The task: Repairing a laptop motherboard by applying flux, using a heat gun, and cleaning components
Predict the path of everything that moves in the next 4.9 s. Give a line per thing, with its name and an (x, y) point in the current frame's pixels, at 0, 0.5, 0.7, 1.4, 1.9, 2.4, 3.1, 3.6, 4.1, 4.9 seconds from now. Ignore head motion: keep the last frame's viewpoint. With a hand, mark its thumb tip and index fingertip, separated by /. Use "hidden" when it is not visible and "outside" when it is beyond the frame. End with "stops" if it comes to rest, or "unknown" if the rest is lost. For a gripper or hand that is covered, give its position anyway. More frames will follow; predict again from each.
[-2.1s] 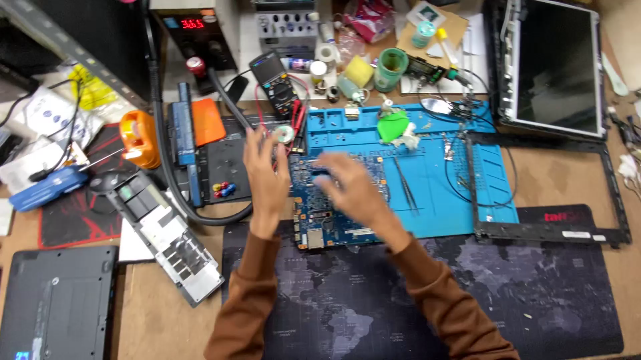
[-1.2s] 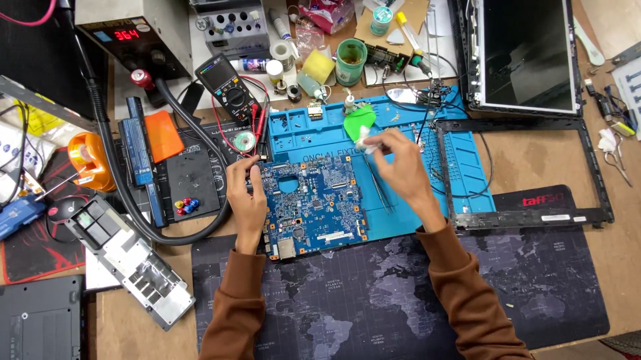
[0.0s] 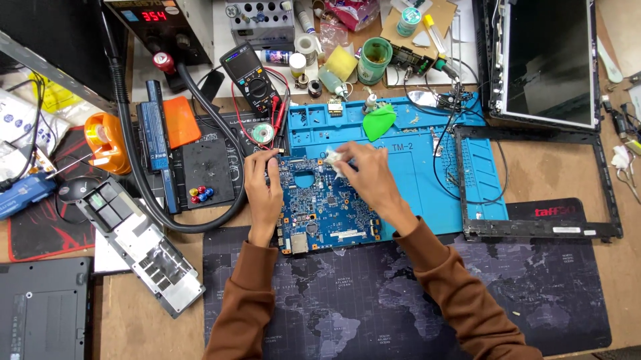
blue laptop motherboard: (329, 203) (327, 202) (328, 202) (329, 203) (330, 203) (331, 204) (325, 204) (324, 208) (327, 205) (331, 216)
crumpled white tissue: (335, 160) (360, 142) (382, 140) (390, 138) stops
small amber flux bottle: (372, 102) (372, 102) (372, 102) (372, 102) (372, 102) (372, 102) (372, 102) (372, 102) (383, 109) (405, 154)
left hand: (271, 160)/(279, 151) (273, 159)/(278, 150) (277, 161)/(280, 147) (276, 167)/(268, 145) (272, 173)/(254, 149) (267, 175)/(251, 153) (272, 166)/(265, 145) (272, 171)/(264, 149) (272, 176)/(254, 149) (267, 181)/(245, 162)
right hand: (334, 163)/(335, 156) (358, 145)/(360, 142) (387, 139)/(381, 136) (371, 160)/(372, 151) (387, 159)/(380, 168) (389, 162)/(381, 173) (385, 166)/(384, 158) (375, 136)/(388, 117) (375, 113)/(385, 104) (404, 155)/(401, 147)

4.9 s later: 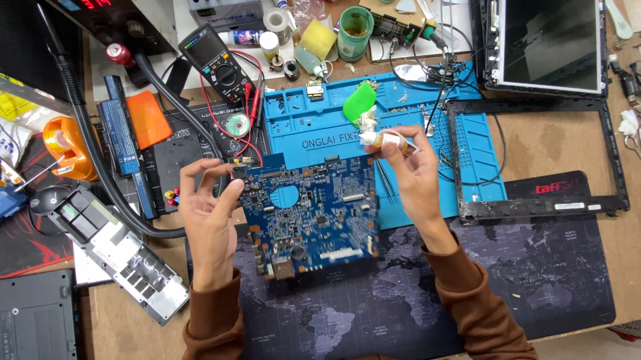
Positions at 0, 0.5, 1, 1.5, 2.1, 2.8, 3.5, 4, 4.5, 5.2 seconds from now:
blue laptop motherboard: (309, 215) (321, 276) (329, 291) (334, 283) (332, 282) (331, 283) (330, 282) (317, 222) (315, 207) (317, 206)
small amber flux bottle: (387, 142) (444, 184) (438, 194) (396, 203) (389, 206) (386, 205) (388, 199) (398, 100) (393, 87) (407, 92)
left hand: (239, 182)/(212, 163) (213, 225)/(178, 213) (218, 237)/(187, 229) (231, 229)/(205, 227) (230, 229)/(202, 228) (228, 230)/(200, 231) (228, 228)/(200, 232) (253, 178)/(230, 179) (258, 168)/(243, 168) (266, 179)/(263, 167)
right hand: (384, 144)/(383, 134) (441, 199)/(447, 172) (429, 207)/(438, 178) (392, 209)/(392, 192) (379, 214)/(381, 197) (375, 212)/(377, 198) (383, 206)/(383, 188) (391, 113)/(395, 95) (394, 89)/(392, 78) (379, 173)/(383, 155)

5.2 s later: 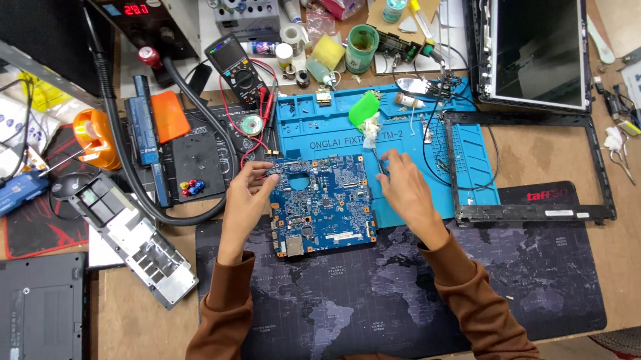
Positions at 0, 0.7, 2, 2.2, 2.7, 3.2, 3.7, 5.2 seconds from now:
black tweezers: (382, 168) (278, 142) (375, 165) (357, 176) (377, 173) (381, 169) (424, 147) (376, 142)
black heat gun with hose: (93, 25) (93, 25) (194, 93) (280, 151) (335, 159) (339, 151) (288, 153) (312, 120)
left hand: (277, 174)/(274, 163) (135, 77)/(109, 63) (172, 134)/(151, 120) (243, 170)/(242, 150) (308, 171)/(324, 153) (325, 189)/(311, 148) (254, 155)/(260, 133) (341, 119)/(333, 121)
right hand: (381, 176)/(385, 159) (305, 160)/(305, 150) (371, 164)/(361, 163) (336, 173)/(333, 150) (347, 169)/(347, 145) (342, 162)/(340, 139) (406, 151)/(376, 137) (356, 155)/(358, 148)

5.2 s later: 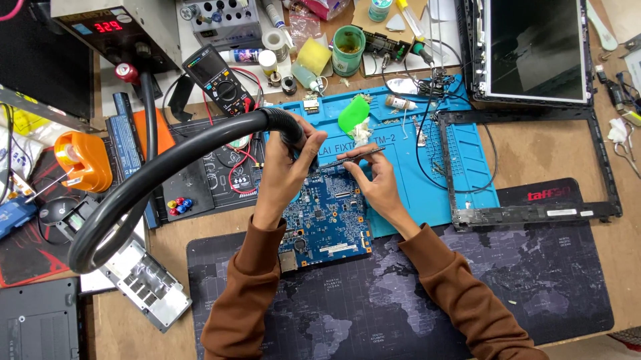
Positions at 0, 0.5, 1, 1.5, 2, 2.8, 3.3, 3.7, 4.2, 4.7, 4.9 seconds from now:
black tweezers: (359, 156) (357, 156) (356, 158) (356, 157) (355, 158) (350, 175) (347, 176) (347, 176) (351, 174) stops
right hand: (344, 163)/(346, 156) (343, 164)/(343, 157) (343, 164)/(343, 158) (343, 164)/(342, 159) (342, 164)/(343, 159) (337, 177)/(340, 174) (336, 178)/(336, 177) (336, 178)/(335, 176) (336, 174)/(338, 174) stops

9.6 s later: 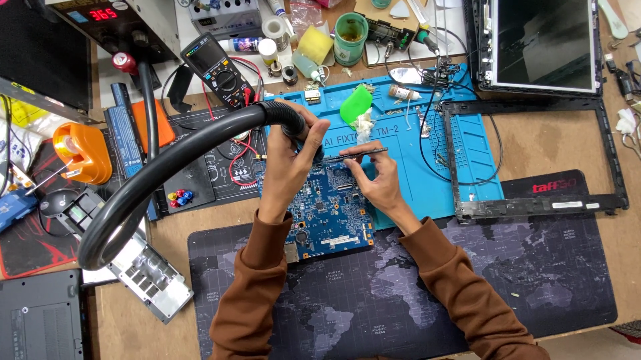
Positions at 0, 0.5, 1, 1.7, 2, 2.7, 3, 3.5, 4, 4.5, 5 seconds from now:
black tweezers: (361, 153) (361, 154) (360, 154) (360, 154) (358, 154) (359, 155) (358, 155) (358, 154) (359, 154) (359, 155) (386, 139)
black heat gun with hose: (294, 125) (301, 128) (298, 127) (295, 124) (294, 124) (292, 124) (294, 124) (293, 124) (292, 123) (292, 124) (279, 133)
left hand: (324, 120)/(315, 122) (332, 126)/(323, 128) (328, 125)/(321, 129) (327, 122)/(317, 123) (325, 119)/(316, 121) (324, 120)/(314, 122) (324, 120)/(315, 122) (325, 120)/(314, 121) (324, 120)/(314, 122) (324, 121)/(314, 123) (286, 113)/(283, 115)
right hand: (345, 159)/(347, 154) (347, 161)/(346, 155) (347, 162)/(349, 158) (343, 159)/(346, 156) (343, 158)/(345, 155) (342, 159)/(345, 156) (343, 158)/(343, 155) (343, 157)/(345, 155) (344, 157)/(346, 154) (343, 158)/(346, 155) (368, 146)/(364, 140)

